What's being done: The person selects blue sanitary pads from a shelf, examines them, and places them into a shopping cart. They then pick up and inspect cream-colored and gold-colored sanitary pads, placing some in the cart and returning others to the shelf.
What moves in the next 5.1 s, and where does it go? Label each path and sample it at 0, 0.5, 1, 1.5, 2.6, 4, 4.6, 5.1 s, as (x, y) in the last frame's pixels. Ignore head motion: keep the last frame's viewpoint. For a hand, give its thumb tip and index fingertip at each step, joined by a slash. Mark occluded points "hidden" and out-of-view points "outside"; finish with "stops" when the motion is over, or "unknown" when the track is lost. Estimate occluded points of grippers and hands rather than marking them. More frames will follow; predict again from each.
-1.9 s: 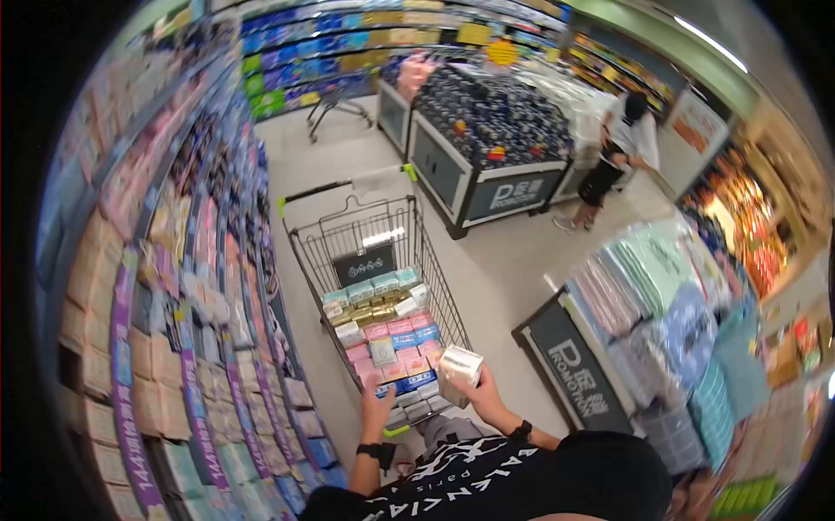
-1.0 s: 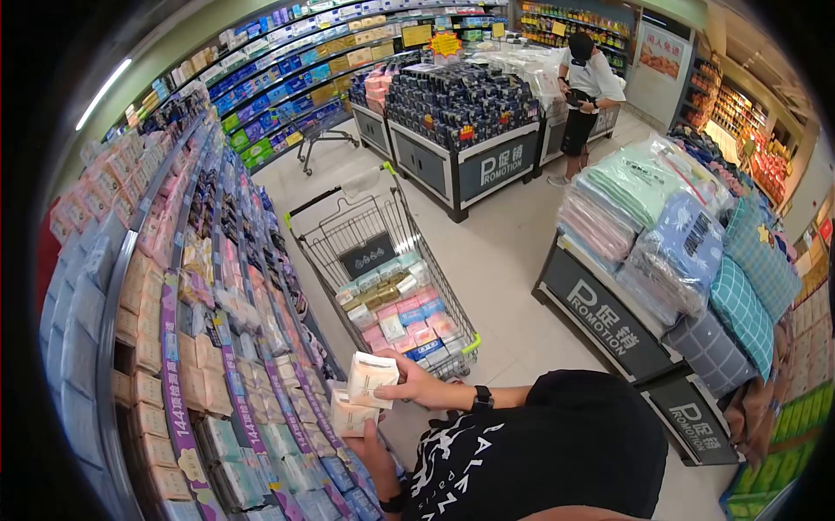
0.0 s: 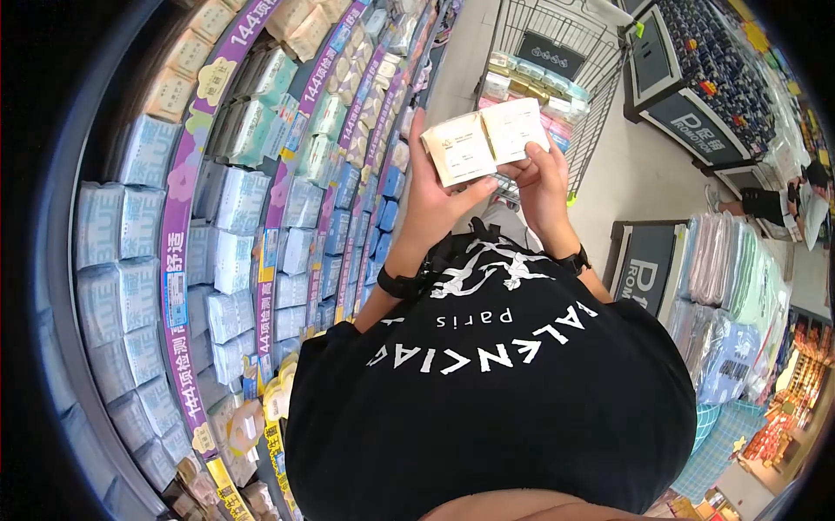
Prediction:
cream sanitary pad pack: (458, 148) (451, 150) (447, 154) (428, 145) (215, 104) hidden hidden hidden
cream sanitary pad pack: (514, 130) (510, 139) (533, 147) (482, 146) (266, 57) hidden hidden hidden
left hand: (492, 182)/(429, 116) (483, 165)/(431, 119) (438, 164)/(421, 121) (393, 153)/(404, 118) (238, 105)/(183, 104) (383, 226)/(380, 190) (505, 295)/(517, 266) (608, 314)/(613, 288)
right hand: (530, 142)/(519, 119) (520, 154)/(514, 126) (507, 172)/(558, 128) (477, 182)/(479, 140) (276, 72)/outside (434, 142)/(438, 118) (607, 337)/(615, 328) (641, 351)/(651, 345)

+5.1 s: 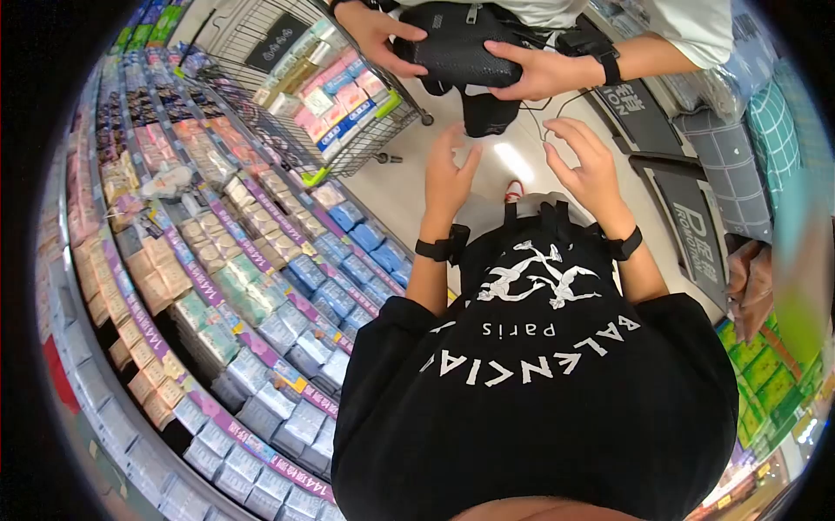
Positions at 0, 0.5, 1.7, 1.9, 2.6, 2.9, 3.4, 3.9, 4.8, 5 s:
wire shopping cart with green corners: (307, 78) (307, 78) (307, 78) (307, 78) (307, 78) (307, 78) (307, 78) (307, 78) (284, 63) (277, 58)
left hand: (483, 152)/(460, 125) (496, 217)/(488, 214) (446, 245)/(448, 242) (425, 292)/(421, 290) (400, 351)/(401, 354) (409, 341)/(410, 344) (426, 318)/(427, 321) (298, 179)/(300, 185) (263, 123)/(270, 129) (253, 115)/(260, 122)
right hand: (552, 146)/(551, 126) (469, 47)/(463, 24) (521, 115)/(510, 108) (588, 204)/(590, 203) (542, 190)/(543, 192) (535, 183)/(537, 186) (549, 179)/(552, 180) (377, 77)/(388, 57) (320, 35)/(325, 32) (308, 28)/(314, 25)

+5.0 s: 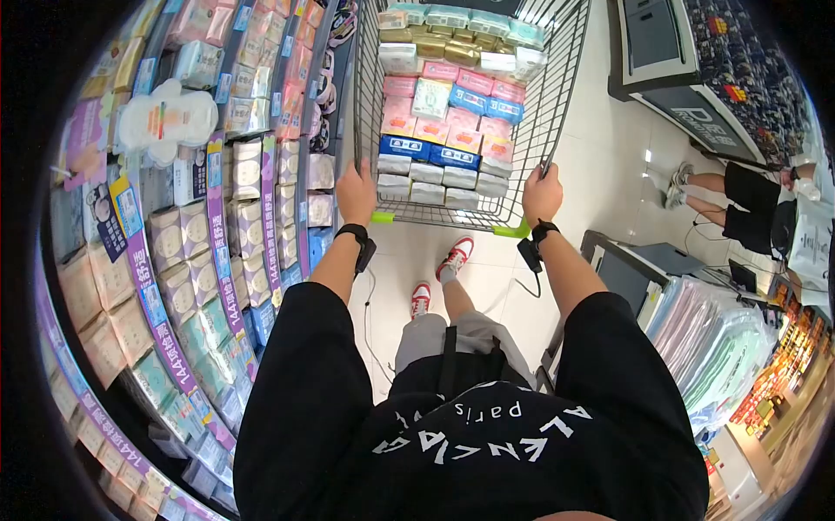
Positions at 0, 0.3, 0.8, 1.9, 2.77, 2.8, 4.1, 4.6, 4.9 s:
wire shopping cart with green corners: (461, 89) (461, 63) (456, 45) (454, 48) (428, 51) (428, 50) (434, 36) (373, 49) (336, 82)
cream sanitary pad pack: (395, 35) (395, 35) (395, 35) (395, 35) (395, 35) (395, 35) (395, 35) (407, 67) (391, 164)
left hand: (365, 159)/(361, 168) (368, 123)/(364, 133) (369, 94)/(359, 94) (376, 126)/(359, 126) (354, 148)/(339, 148) (352, 148)/(338, 147) (375, 192)/(365, 186) (357, 210)/(347, 195) (314, 213)/(343, 208)
right hand: (537, 167)/(543, 171) (542, 126)/(548, 132) (542, 87)/(548, 94) (542, 109)/(548, 114) (522, 124)/(529, 127) (521, 123)/(528, 127) (360, 31)/(362, 8) (335, 76)/(355, 51) (309, 253)/(301, 214)

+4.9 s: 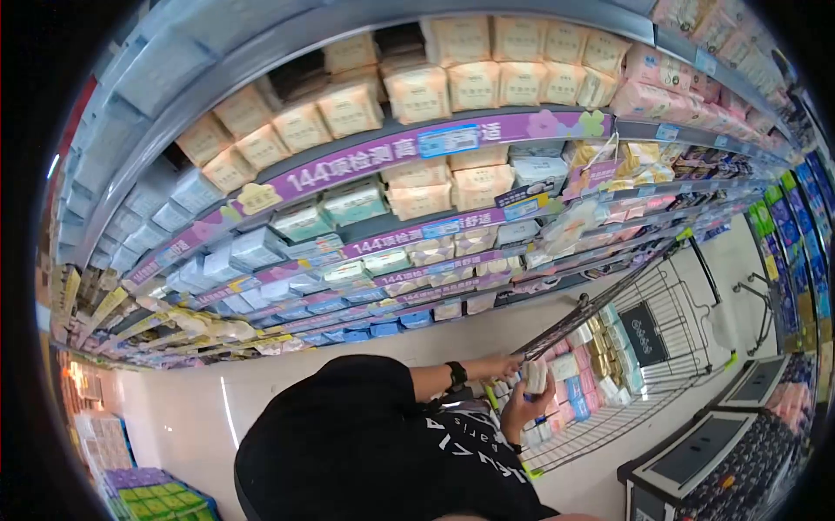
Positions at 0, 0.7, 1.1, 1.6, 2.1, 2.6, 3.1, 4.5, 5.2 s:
wire shopping cart with green corners: (607, 358) (531, 406) (531, 406) (531, 406) (531, 406) (531, 406) (531, 406) (569, 377) (601, 369)
cream sanitary pad pack: (535, 378) (400, 320) (391, 325) (330, 306) (349, 331) (334, 304) (312, 269) hidden hidden
left hand: (522, 360)/(515, 369) (387, 323)/(413, 276) (362, 329)/(395, 277) (322, 320)/(343, 244) (334, 303)/(367, 258) (309, 291)/(369, 272) (296, 277)/(311, 224) (429, 364)/(443, 344) (522, 370)/(520, 360)
right hand: (524, 380)/(548, 371) (390, 340)/(445, 286) (396, 336)/(424, 331) (359, 363)/(361, 359) (343, 354)/(350, 355) (340, 333)/(323, 317) (312, 301)/(366, 239) (473, 401)/(479, 395) (576, 381)/(586, 379)

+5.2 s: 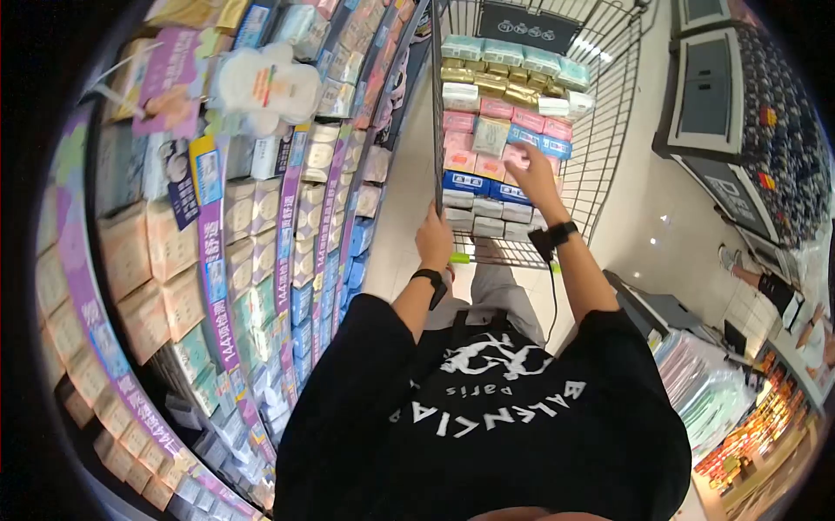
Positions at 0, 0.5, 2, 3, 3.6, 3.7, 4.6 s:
wire shopping cart with green corners: (519, 120) (510, 107) (527, 102) stops
gold and white sanitary pad pack: (521, 99) (502, 81) (305, 480) outside (533, 519) (537, 520) (555, 514)
left hand: (446, 210)/(434, 202) (444, 206)/(436, 192) (315, 461)/(298, 439) (496, 504)/(466, 504) (531, 493)/(489, 483) (532, 496)/(490, 485) (539, 496)/(517, 489)
right hand: (507, 162)/(515, 145) (506, 92)/(514, 76) (337, 469)/(317, 446) (510, 498)/(496, 488) (548, 506)/(537, 504) (551, 508)/(539, 503) (554, 503)/(552, 493)

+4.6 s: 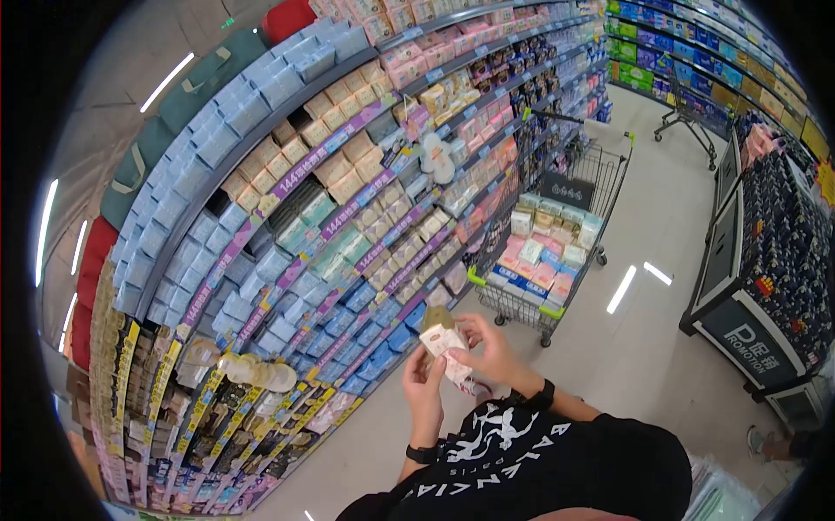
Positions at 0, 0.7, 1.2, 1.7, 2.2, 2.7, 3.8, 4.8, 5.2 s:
wire shopping cart with green corners: (551, 231) (551, 231) (551, 231) (551, 231) (544, 238) (545, 251) (476, 364) (352, 439) (214, 489)
gold and white sanitary pad pack: (447, 348) (428, 336) (421, 342) (439, 359) (395, 398) (374, 403) (290, 509) (209, 471) (198, 472)
left hand: (442, 359)/(427, 342) (424, 367)/(412, 351) (431, 376)/(404, 349) (447, 367)/(409, 353) (382, 396)/(373, 390) (360, 406)/(355, 398) (285, 512)/(282, 508) (203, 471)/(204, 467) (194, 476)/(193, 467)
right hand: (452, 354)/(457, 320) (447, 350)/(445, 310) (445, 350)/(433, 317) (459, 337)/(461, 351) (534, 313)/(543, 310) (528, 330)/(533, 332) (448, 426)/(451, 419) (340, 459)/(344, 450) (204, 474)/(208, 469)

